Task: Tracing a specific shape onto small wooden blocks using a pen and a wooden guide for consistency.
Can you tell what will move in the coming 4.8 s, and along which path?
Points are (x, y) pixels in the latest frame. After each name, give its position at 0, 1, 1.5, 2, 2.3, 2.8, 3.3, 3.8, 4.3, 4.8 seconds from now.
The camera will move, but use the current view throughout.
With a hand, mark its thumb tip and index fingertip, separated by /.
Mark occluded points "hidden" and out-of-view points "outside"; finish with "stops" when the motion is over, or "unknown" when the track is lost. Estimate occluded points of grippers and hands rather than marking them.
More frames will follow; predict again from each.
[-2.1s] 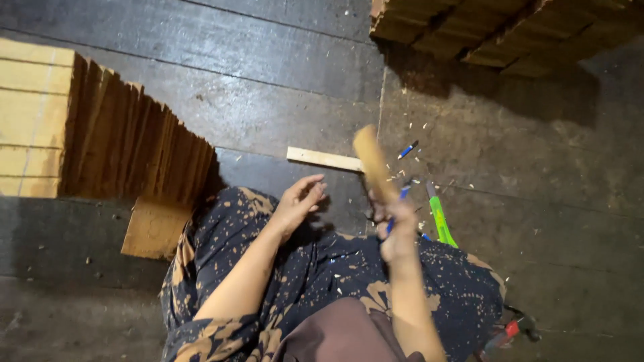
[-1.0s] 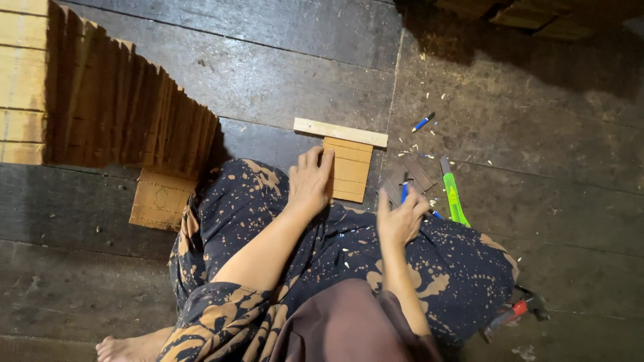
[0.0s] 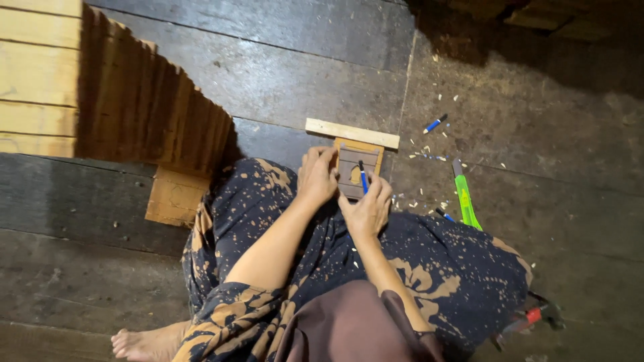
blue pen with black end: (363, 178) (372, 184) (370, 185) (370, 185) (373, 186) (420, 199) (393, 168) (396, 181) (398, 192) (392, 202)
left hand: (336, 172)/(335, 151) (342, 177)/(341, 156) (341, 177)/(340, 155) (342, 177)/(339, 155) (340, 176)/(338, 153) (354, 199)/(357, 163) stops
right hand: (341, 198)/(371, 174) (355, 196)/(374, 183) (354, 197)/(373, 182) (355, 196)/(371, 180) (354, 197)/(375, 181) (413, 182)/(410, 181) (384, 158)/(389, 152) (381, 167)/(383, 166) (386, 181)/(387, 176) (376, 190)/(376, 189)

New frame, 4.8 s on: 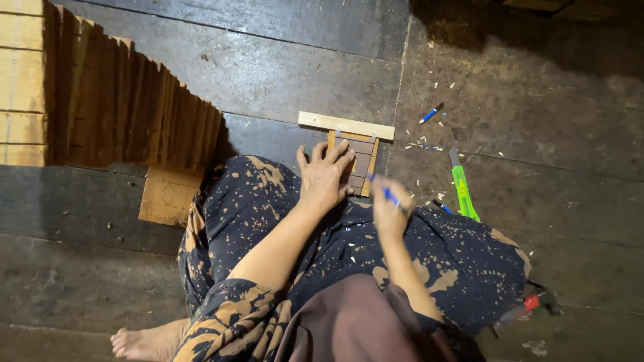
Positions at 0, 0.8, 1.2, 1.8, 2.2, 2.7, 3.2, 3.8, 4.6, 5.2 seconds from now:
blue pen with black end: (388, 195) (334, 204) hidden hidden hidden hidden (397, 169) (367, 144) (383, 120) (376, 145)
left hand: (350, 191)/(351, 155) (348, 120)/(352, 115) (347, 124)/(362, 88) (347, 131)/(369, 84) (342, 130)/(365, 86) (344, 131)/(367, 85) (339, 167)/(348, 149) (334, 178)/(343, 150) (338, 184)/(343, 150) (334, 172)/(343, 151)
right hand: (373, 184)/(373, 182) (334, 186)/(333, 182) (325, 159)/(333, 150) (327, 219)/(325, 222) (334, 166)/(332, 166) (329, 218)/(328, 220) (380, 161)/(384, 154) (352, 138)/(353, 132) (371, 127)/(369, 121) (369, 143)/(363, 140)

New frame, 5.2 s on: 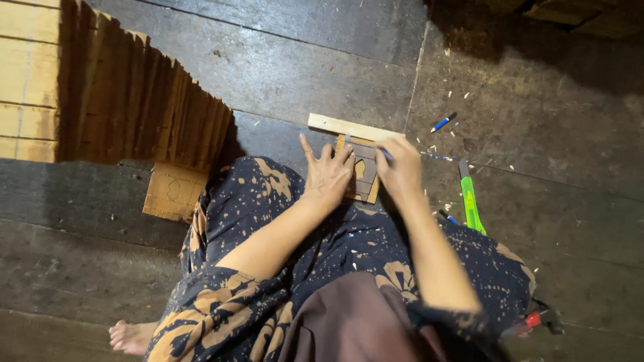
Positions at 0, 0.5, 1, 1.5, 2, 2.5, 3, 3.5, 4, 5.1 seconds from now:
blue pen with black end: (385, 153) (386, 198) (374, 192) (374, 189) (378, 186) (377, 188) (375, 194) (363, 172) (366, 175) hidden
right hand: (378, 150)/(373, 148) (375, 185)/(379, 181) (367, 180)/(365, 177) (364, 180)/(362, 176) (367, 179)/(364, 177) (364, 184)/(362, 182) (365, 189)/(361, 185) (358, 185)/(355, 177) (353, 178)/(353, 177) (347, 182)/(347, 181)

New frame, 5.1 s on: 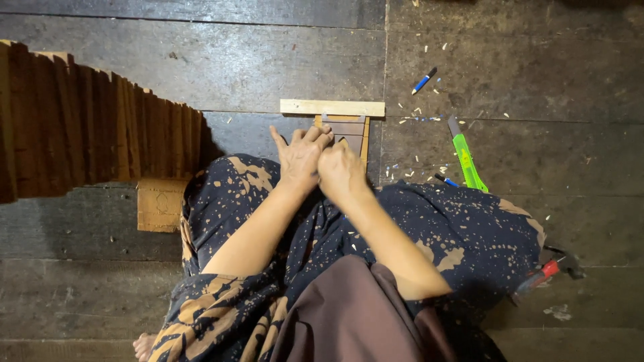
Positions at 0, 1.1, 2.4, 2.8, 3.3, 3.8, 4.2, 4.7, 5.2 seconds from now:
small grooved wooden block: (343, 146) (343, 146) (343, 146) (343, 146) (343, 146) (343, 146) (343, 146) (343, 146) (340, 162)
brown template with cutout: (344, 142) (336, 148) (340, 148) (340, 148) (339, 149) (340, 147) (339, 147) (397, 157) (400, 146)
blue pen with black end: hidden (346, 125) (342, 214) (346, 209) (363, 191) (351, 169) (340, 178) (397, 168) (394, 162)
left hand: (319, 151)/(329, 142) (327, 169)/(328, 143) (327, 168)/(326, 143) (328, 167)/(326, 142) (327, 168)/(325, 144) (327, 166)/(326, 141) (323, 152)/(330, 139) (366, 168)/(328, 124) (349, 208)/(318, 133)
right hand: (330, 165)/(330, 164) (340, 139)/(343, 143) (334, 202)/(327, 201) (341, 197)/(335, 191) (350, 176)/(348, 174) (337, 158)/(335, 157) (335, 179)/(338, 158) (387, 175)/(403, 166) (384, 171)/(399, 161)

